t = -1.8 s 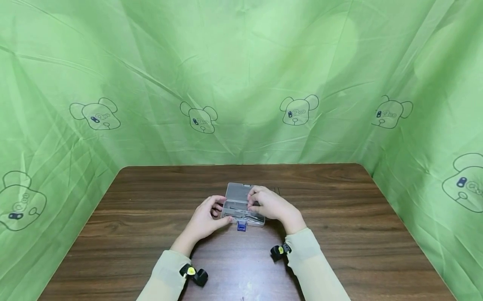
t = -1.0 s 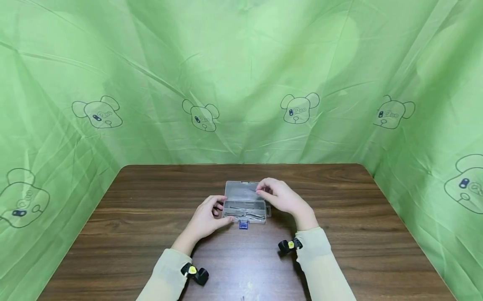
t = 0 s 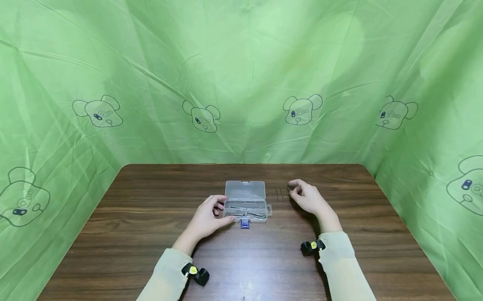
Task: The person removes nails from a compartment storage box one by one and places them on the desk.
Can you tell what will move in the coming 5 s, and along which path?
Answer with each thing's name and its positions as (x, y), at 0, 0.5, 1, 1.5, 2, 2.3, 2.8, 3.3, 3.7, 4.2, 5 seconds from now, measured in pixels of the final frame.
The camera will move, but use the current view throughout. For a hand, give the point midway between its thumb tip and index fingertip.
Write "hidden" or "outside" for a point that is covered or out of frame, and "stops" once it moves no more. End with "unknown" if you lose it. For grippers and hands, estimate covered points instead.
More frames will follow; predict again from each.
thin metal nail: hidden hidden hidden hidden hidden hidden hidden hidden hidden (248, 206) (256, 187)
right hand: (290, 188) (288, 191) (287, 192) (286, 189) (260, 195) (249, 201) (246, 208) (244, 209) (246, 210) (247, 210) (255, 191)

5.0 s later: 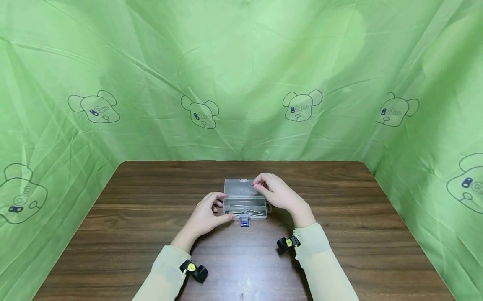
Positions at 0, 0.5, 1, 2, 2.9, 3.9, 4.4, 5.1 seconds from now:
thin metal nail: (254, 184) (279, 171) (296, 179) (291, 189) stops
right hand: (254, 187) (278, 170) (294, 179) (290, 186) (292, 187) (275, 183) (248, 195) (245, 206)

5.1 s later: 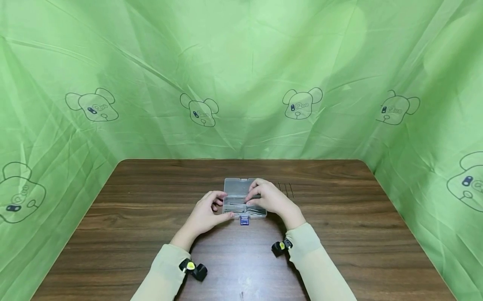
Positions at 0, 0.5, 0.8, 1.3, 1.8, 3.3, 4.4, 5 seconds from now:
thin metal nail: hidden hidden hidden hidden (252, 202) (287, 175) (297, 188) (296, 188)
right hand: (244, 205) (244, 205) (245, 205) (250, 205) (251, 205) (287, 174) (298, 186) (296, 186)

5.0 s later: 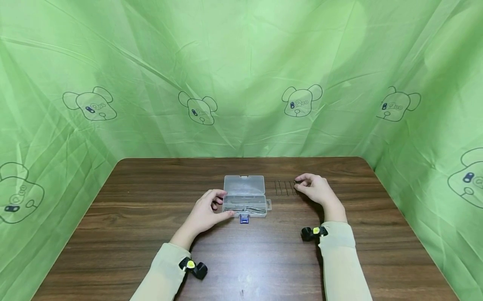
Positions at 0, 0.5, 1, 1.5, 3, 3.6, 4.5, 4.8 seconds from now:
right hand: (296, 184) (297, 184) (293, 178) (258, 185) (251, 205) stops

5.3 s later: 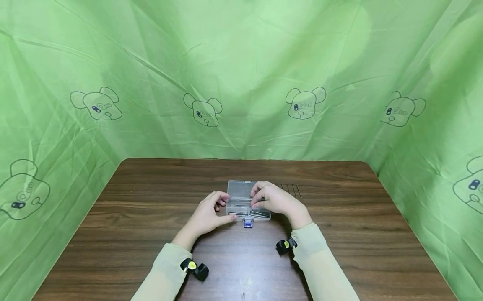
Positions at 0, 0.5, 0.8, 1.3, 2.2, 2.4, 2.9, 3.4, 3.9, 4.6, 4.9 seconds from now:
thin metal nail: hidden hidden hidden hidden hidden hidden hidden hidden (254, 205) (265, 185) (278, 175)
right hand: (251, 209) (253, 209) (251, 208) (250, 208) (252, 210) (252, 210) (253, 209) (254, 209) (255, 209) (263, 189) (277, 174)

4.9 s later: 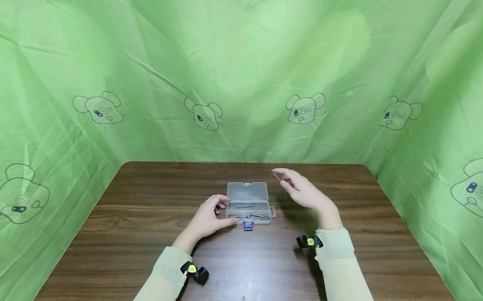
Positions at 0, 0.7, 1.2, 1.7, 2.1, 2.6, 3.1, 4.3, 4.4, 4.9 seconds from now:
thin metal nail: (277, 177) (306, 185) (307, 191) (306, 193) (307, 194) stops
right hand: (277, 177) (304, 185) (305, 190) (304, 192) (304, 193) (304, 189) (295, 181) (247, 209) stops

